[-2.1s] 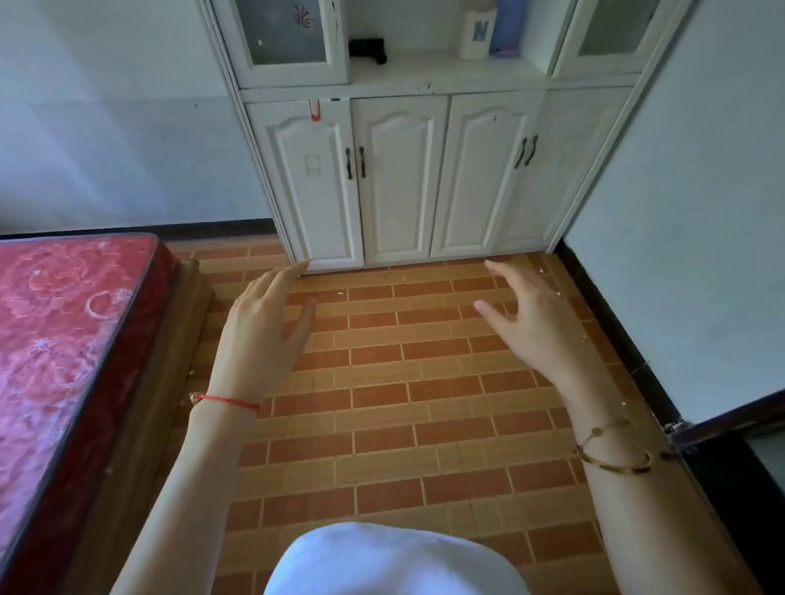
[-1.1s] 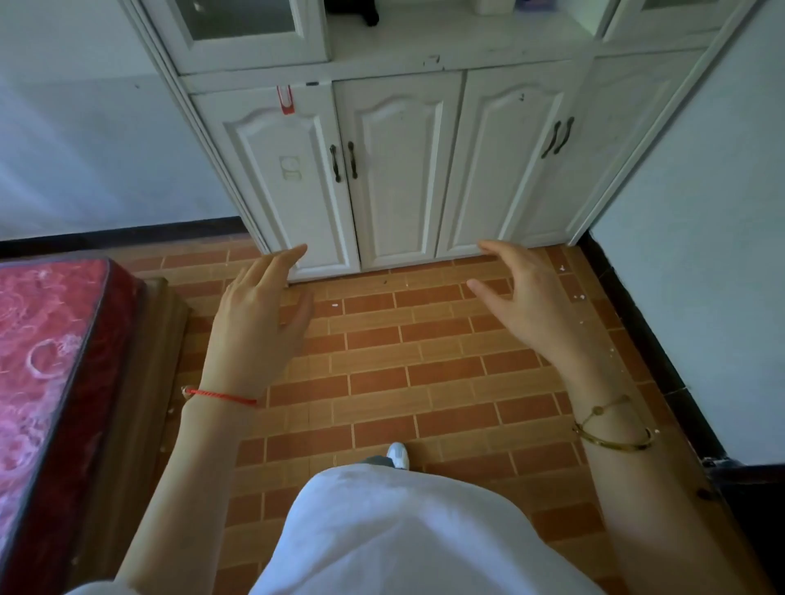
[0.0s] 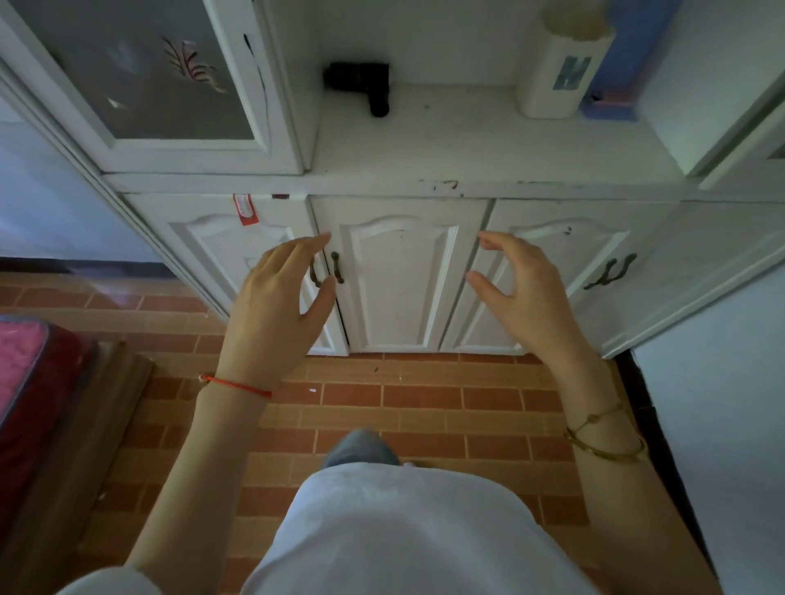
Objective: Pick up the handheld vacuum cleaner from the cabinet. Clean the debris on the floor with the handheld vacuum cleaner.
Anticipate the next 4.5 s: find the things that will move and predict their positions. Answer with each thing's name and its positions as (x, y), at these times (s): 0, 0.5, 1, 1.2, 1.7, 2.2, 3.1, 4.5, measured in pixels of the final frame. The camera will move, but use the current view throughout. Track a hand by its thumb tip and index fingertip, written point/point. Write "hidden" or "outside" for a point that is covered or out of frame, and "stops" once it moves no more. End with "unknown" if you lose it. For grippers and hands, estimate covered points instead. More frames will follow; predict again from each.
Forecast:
black handheld vacuum cleaner: (365, 79) (365, 79) (365, 79) (365, 79) (367, 81) (379, 75) (489, 118) outside
left hand: (328, 280)/(323, 236) (338, 170)/(333, 140) (350, 104)/(346, 76) (349, 100)/(345, 76) (346, 100)/(342, 82) (348, 97)/(347, 79) (419, 130)/(428, 115) (781, 303)/outside
right hand: (469, 274)/(480, 234) (430, 170)/(438, 142) (411, 94)/(420, 77) (398, 80)/(406, 70) (365, 83)/(382, 94) (378, 83)/(389, 89) (475, 127)/(472, 135) outside

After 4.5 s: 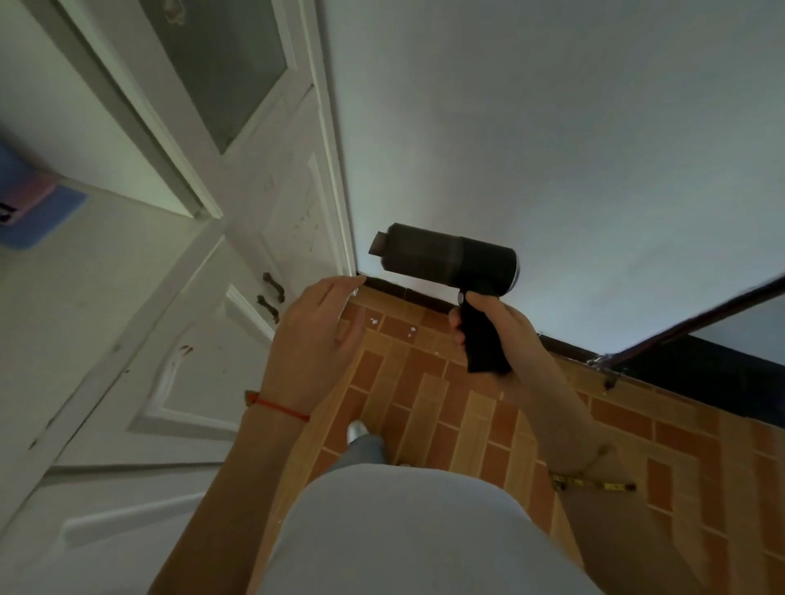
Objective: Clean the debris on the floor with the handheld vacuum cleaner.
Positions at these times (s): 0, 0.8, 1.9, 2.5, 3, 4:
black handheld vacuum cleaner: (464, 263) (435, 143) (459, 126) (457, 134) (430, 208) (388, 310)
left hand: (359, 310)/(361, 277) (365, 193)/(356, 182) (383, 191)/(386, 171) (382, 198)/(381, 179) (373, 234)/(368, 228) (364, 337)/(361, 327)
right hand: (460, 298)/(454, 305) (444, 168)/(425, 188) (456, 159)/(448, 167) (454, 163)/(443, 177) (423, 229)/(423, 232) (387, 319)/(389, 324)

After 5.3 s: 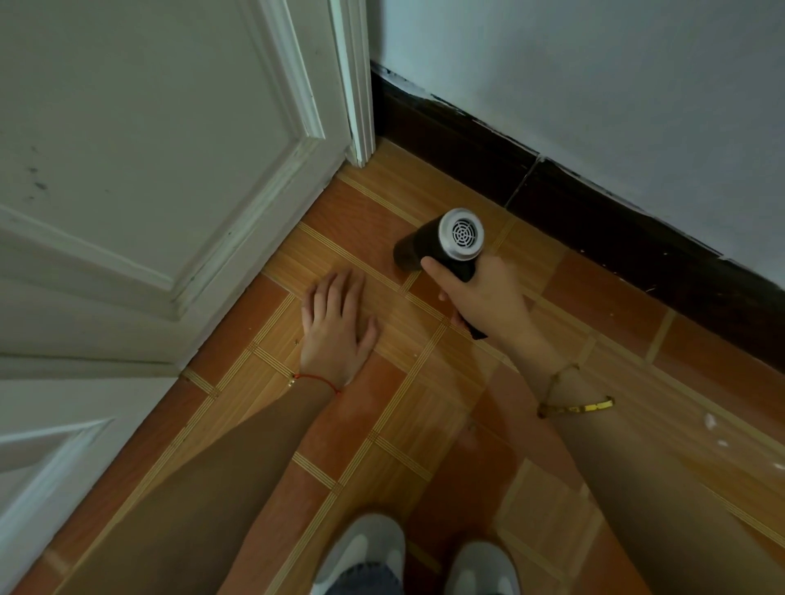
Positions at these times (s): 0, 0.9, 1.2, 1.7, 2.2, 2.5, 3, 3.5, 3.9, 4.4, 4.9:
black handheld vacuum cleaner: (444, 245) (399, 191) (358, 191) (356, 191) (434, 173) (472, 186) (526, 251) (601, 299) (596, 308) (580, 321) (593, 299)
left hand: (375, 315)/(357, 277) (373, 315)/(356, 276) (374, 315)/(356, 276) (374, 315)/(356, 275) (372, 316)/(357, 275) (374, 315)/(358, 276) (403, 327)/(394, 286) (464, 349)/(457, 300) stops
right hand: (427, 260)/(440, 277) (379, 206)/(396, 206) (343, 208)/(364, 229) (340, 210)/(364, 223) (410, 187)/(438, 170) (446, 197)/(474, 187) (507, 265)/(522, 260) (578, 309)/(591, 322) (575, 319)/(588, 314) (561, 333)/(582, 316) (566, 306)/(599, 288)

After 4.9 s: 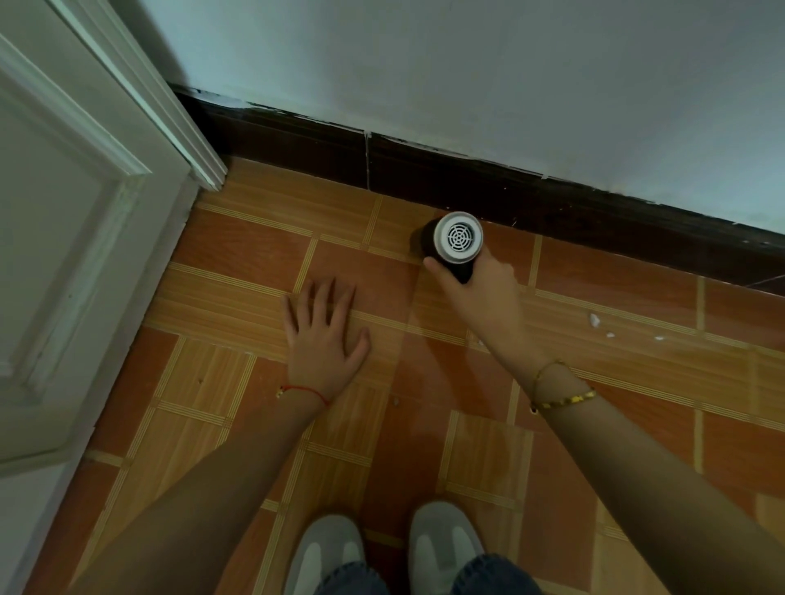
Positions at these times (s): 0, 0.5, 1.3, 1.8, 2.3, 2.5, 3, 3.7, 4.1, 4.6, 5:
black handheld vacuum cleaner: (451, 244) (454, 212) (295, 207) (225, 196) (179, 264) (237, 197) (278, 201) (393, 254) (503, 227) (544, 230) (517, 281)
left hand: (365, 329)/(349, 286) (364, 328)/(348, 285) (274, 331)/(240, 304) (273, 331)/(240, 301) (276, 333)/(241, 311) (274, 331)/(241, 301) (274, 332)/(242, 303) (349, 321)/(339, 291) (405, 318)/(398, 287) stops
right hand: (427, 258)/(458, 233) (430, 222)/(463, 205) (278, 227)/(299, 205) (207, 220)/(231, 197) (173, 295)/(190, 274) (219, 222)/(246, 200) (258, 224)/(281, 200) (378, 278)/(395, 254) (480, 239)/(509, 223) (517, 241)/(539, 229) (500, 300)/(517, 296)

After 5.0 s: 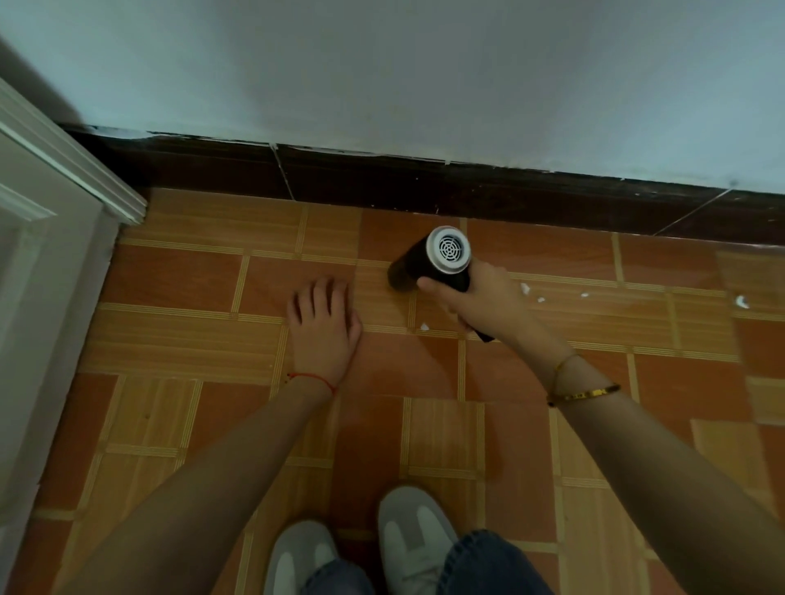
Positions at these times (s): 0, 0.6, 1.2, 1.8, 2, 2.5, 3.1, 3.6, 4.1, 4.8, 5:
black handheld vacuum cleaner: (434, 261) (473, 291) (484, 292) (537, 294) (555, 299) (599, 293) (555, 280) (627, 286) (630, 291) (606, 330) (592, 344)
left hand: (350, 312)/(335, 287) (352, 331)/(344, 300) (376, 325)/(373, 296) (444, 317)/(440, 287) (449, 317)/(449, 288) stops
right hand: (422, 282)/(438, 276) (458, 308)/(473, 310) (467, 308)/(478, 301) (516, 304)/(535, 296) (534, 310)/(549, 298) (576, 299)/(595, 296) (536, 291)/(550, 289) (604, 293)/(626, 287) (611, 303)/(623, 308) (590, 346)/(602, 331) (579, 364)/(589, 351)

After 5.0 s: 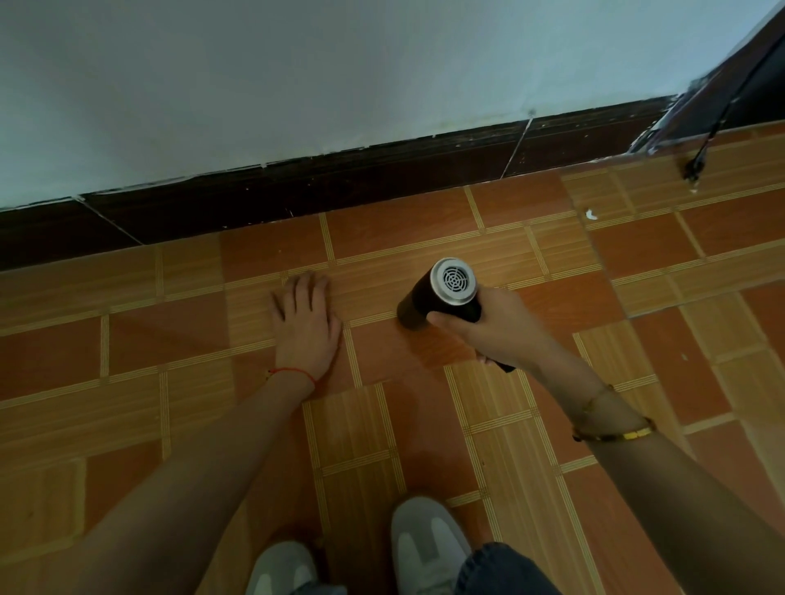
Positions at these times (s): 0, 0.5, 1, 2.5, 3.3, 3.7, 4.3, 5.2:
black handheld vacuum cleaner: (440, 293) (483, 277) (491, 237) (493, 240) (624, 244) (649, 207) (645, 212) (629, 341)
left hand: (332, 312)/(321, 282) (367, 302)/(360, 275) (389, 292)/(375, 263) (389, 295)/(377, 267) (486, 271)/(479, 242) (487, 272)/(478, 243) (487, 272)/(478, 244) (518, 318)/(519, 289)
right hand: (430, 315)/(444, 300) (467, 292)/(484, 275) (475, 248)/(492, 237) (481, 257)/(490, 246) (601, 247)/(624, 255) (626, 207)/(636, 228) (622, 214)/(641, 230) (612, 351)/(623, 349)

